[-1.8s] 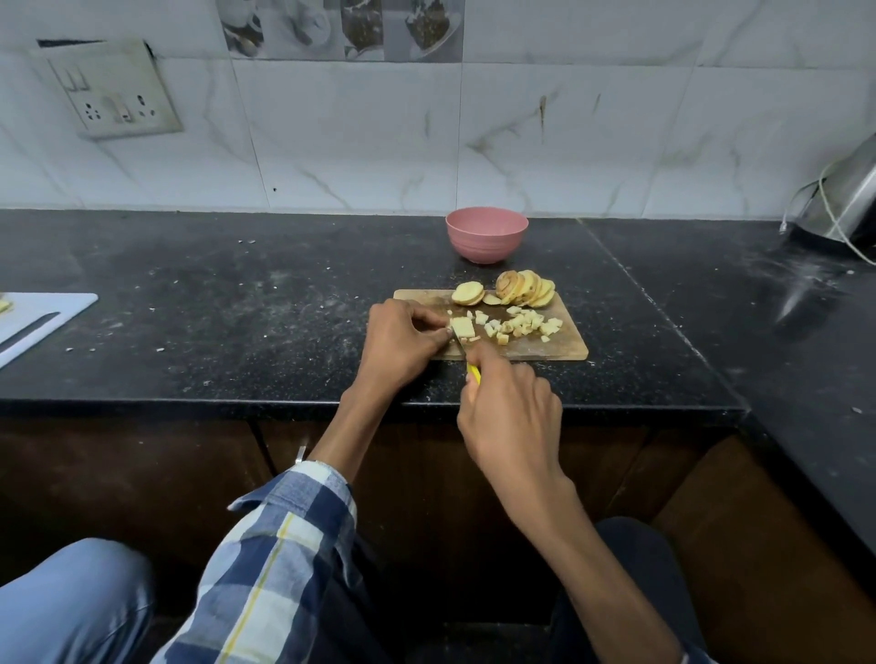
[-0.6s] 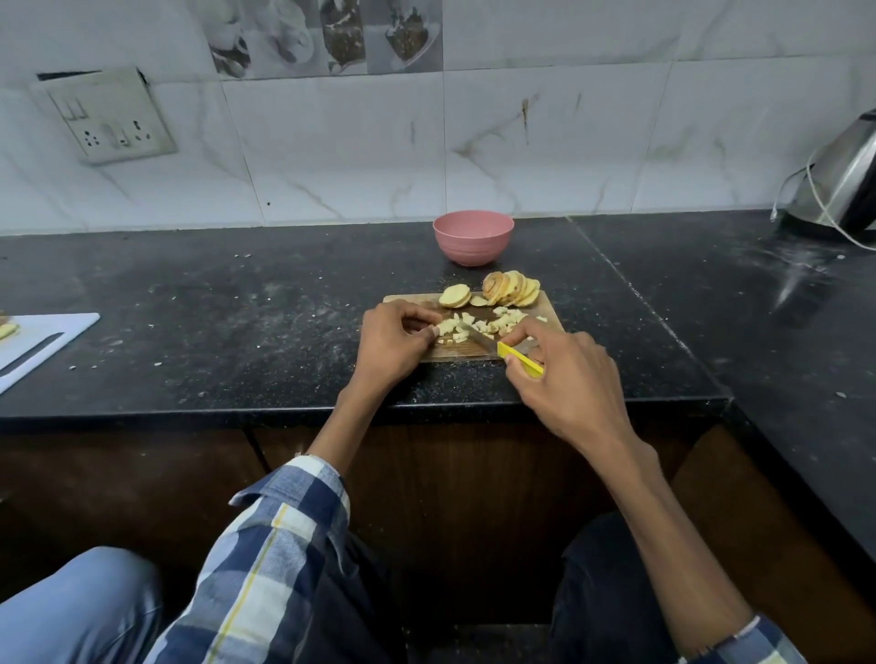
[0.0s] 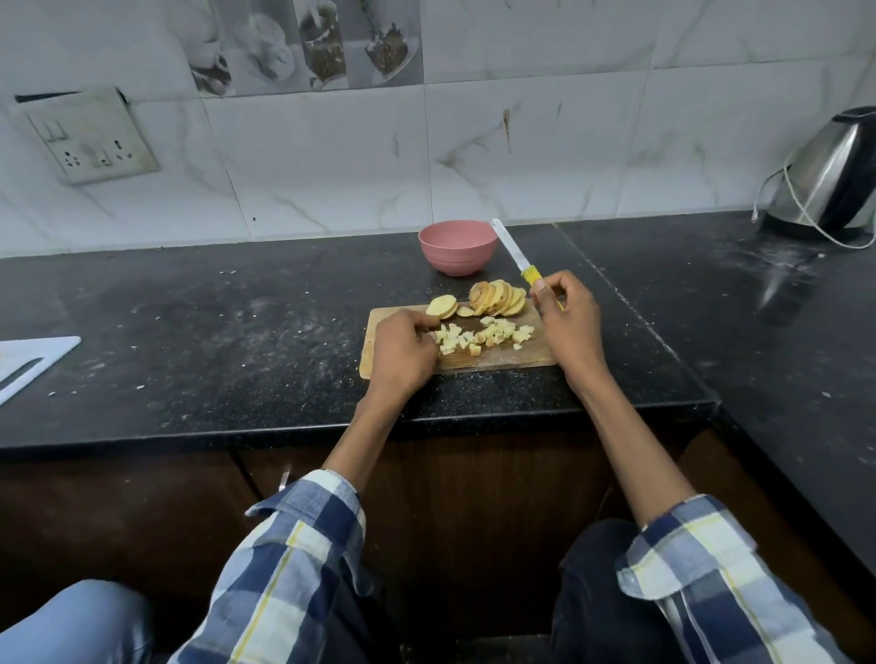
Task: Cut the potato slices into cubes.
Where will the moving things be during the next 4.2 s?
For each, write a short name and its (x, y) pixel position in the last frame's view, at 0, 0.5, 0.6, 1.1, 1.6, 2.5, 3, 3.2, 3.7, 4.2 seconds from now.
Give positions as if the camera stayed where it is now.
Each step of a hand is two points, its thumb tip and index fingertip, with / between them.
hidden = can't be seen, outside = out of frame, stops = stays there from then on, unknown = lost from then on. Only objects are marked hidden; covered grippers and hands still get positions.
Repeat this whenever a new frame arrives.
yellow-handled knife: (527, 270) (505, 288) (508, 289) (510, 288) (512, 288) (511, 271) (483, 260) (481, 268) stops
potato slice: (441, 304) (441, 304) (441, 304) (441, 304) (441, 304) (441, 304) (441, 304) (442, 305) (423, 302) (416, 337)
pile of diced potato: (479, 335) (503, 334) (506, 333) (510, 332) (529, 331) (483, 334) stops
left hand: (421, 334)/(432, 319) (455, 334)/(487, 317) (458, 329)/(489, 312) (478, 310)/(503, 306) (476, 282)/(503, 283) (479, 308)/(483, 295) (433, 301)/(438, 285) (453, 300)/(439, 291) (432, 308)/(422, 292) (444, 339)/(431, 321)
right hand: (539, 283)/(534, 299) (519, 302)/(518, 314) (521, 301)/(518, 313) (524, 299)/(520, 312) (527, 301)/(524, 313) (524, 281)/(519, 296) (496, 271)/(494, 280) (495, 278)/(495, 286) (497, 281)/(498, 292) (494, 282)/(492, 281)

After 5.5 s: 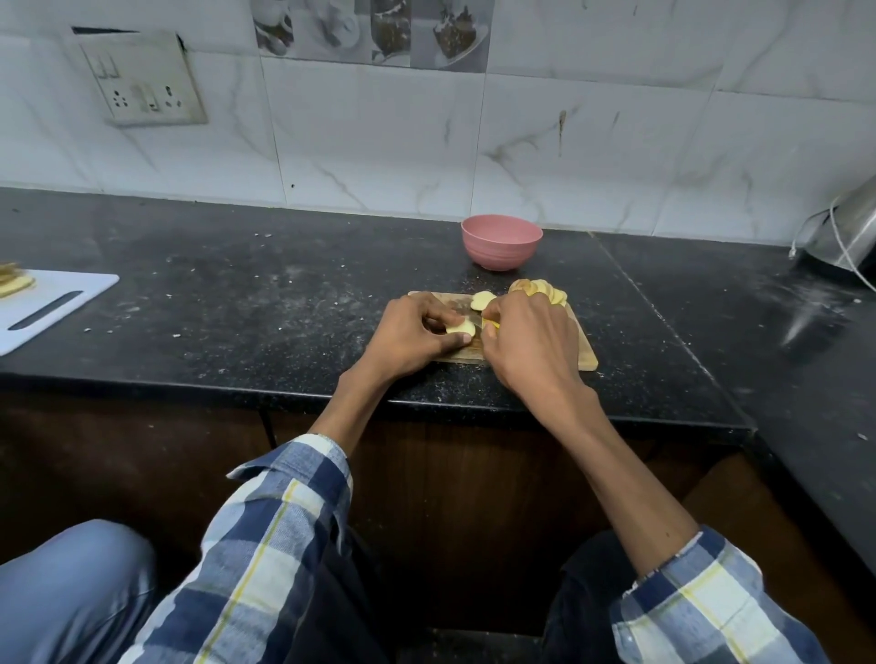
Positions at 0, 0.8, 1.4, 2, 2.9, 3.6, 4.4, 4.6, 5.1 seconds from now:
yellow-handled knife: (489, 323) (501, 338) (484, 331) (489, 330) (497, 340) (468, 323) (469, 330) (460, 326) (472, 360)
left hand: (465, 338)/(455, 324) (464, 339)/(454, 320) (461, 340)/(453, 321) (460, 338)/(451, 322) (456, 338)/(449, 320) (449, 337)/(448, 326) stops
right hand: (490, 315)/(493, 305) (508, 332)/(507, 313) (485, 333)/(491, 318) (497, 328)/(494, 315) (508, 338)/(504, 326) (470, 324)/(474, 309) (473, 332)/(475, 319) (464, 336)/(470, 315) (475, 363)/(478, 342)

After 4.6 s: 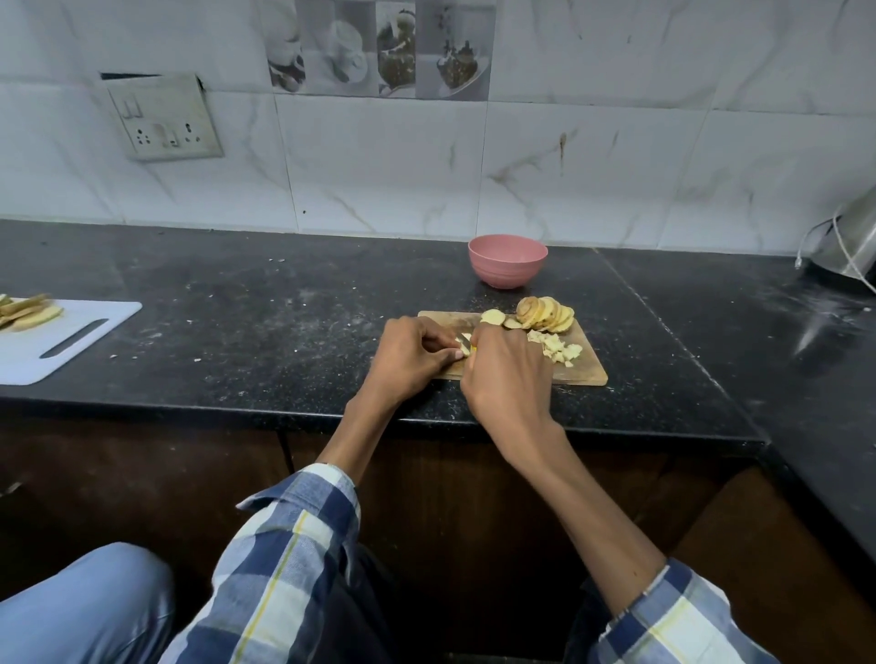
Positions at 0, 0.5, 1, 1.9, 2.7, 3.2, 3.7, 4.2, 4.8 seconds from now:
yellow-handled knife: (471, 345) (483, 378) (523, 341) (534, 304) (543, 304) (545, 305) (545, 306) (539, 305) (523, 313)
potato slice: (464, 345) (470, 346) (471, 346) (495, 350) (503, 356) (486, 353) (475, 348) (476, 349) (484, 349)
left hand: (455, 356)/(456, 350) (458, 354)/(457, 349) (484, 350)/(483, 338) (505, 361)/(502, 360) (503, 371)/(509, 365) (488, 347)/(502, 354) (455, 347)/(498, 354) (465, 354)/(486, 341) (480, 334)/(484, 334)
right hand: (475, 354)/(480, 333) (487, 381)/(489, 360) (532, 348)/(533, 335) (541, 313)/(541, 312) (551, 312)/(551, 315) (553, 312)/(555, 313) (553, 312)/(553, 314) (547, 313)/(547, 314) (529, 319)/(529, 317)

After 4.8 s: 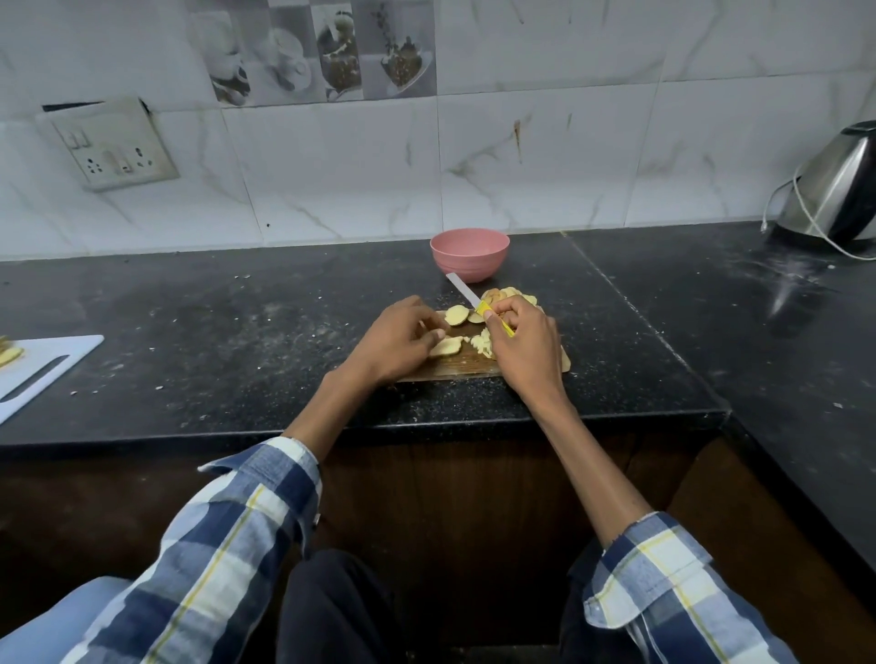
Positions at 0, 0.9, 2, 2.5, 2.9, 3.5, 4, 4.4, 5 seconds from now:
yellow-handled knife: (482, 307) (462, 317) (467, 360) (467, 380) (476, 369) (461, 366) (471, 367) (461, 368) (458, 375)
left hand: (441, 333)/(445, 332) (442, 356)/(446, 333) stops
right hand: (488, 312)/(489, 310) (468, 322)/(470, 322) (473, 367)/(476, 352) (468, 390)/(471, 365) (477, 381)/(484, 365) (460, 370)/(463, 353) (473, 380)/(480, 361) (464, 380)/(467, 366) (458, 385)/(462, 358)

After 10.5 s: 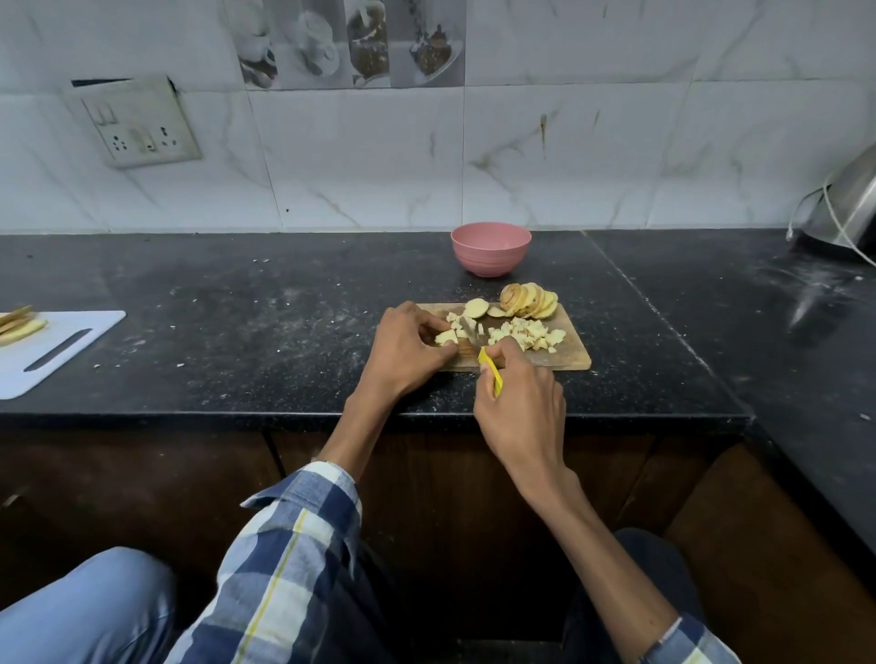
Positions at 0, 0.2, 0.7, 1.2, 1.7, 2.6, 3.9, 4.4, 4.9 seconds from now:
yellow-handled knife: (482, 355) (475, 357) (464, 355) (466, 360) (480, 355) (470, 367) (459, 355) (463, 357) (470, 355)
right hand: (485, 366)/(488, 355) (478, 370)/(481, 356) (465, 361)/(465, 346) (465, 368)/(469, 346) (483, 366)/(486, 355) (469, 375)/(469, 352) (457, 362)/(459, 332) (463, 365)/(465, 341) (471, 364)/(475, 351)

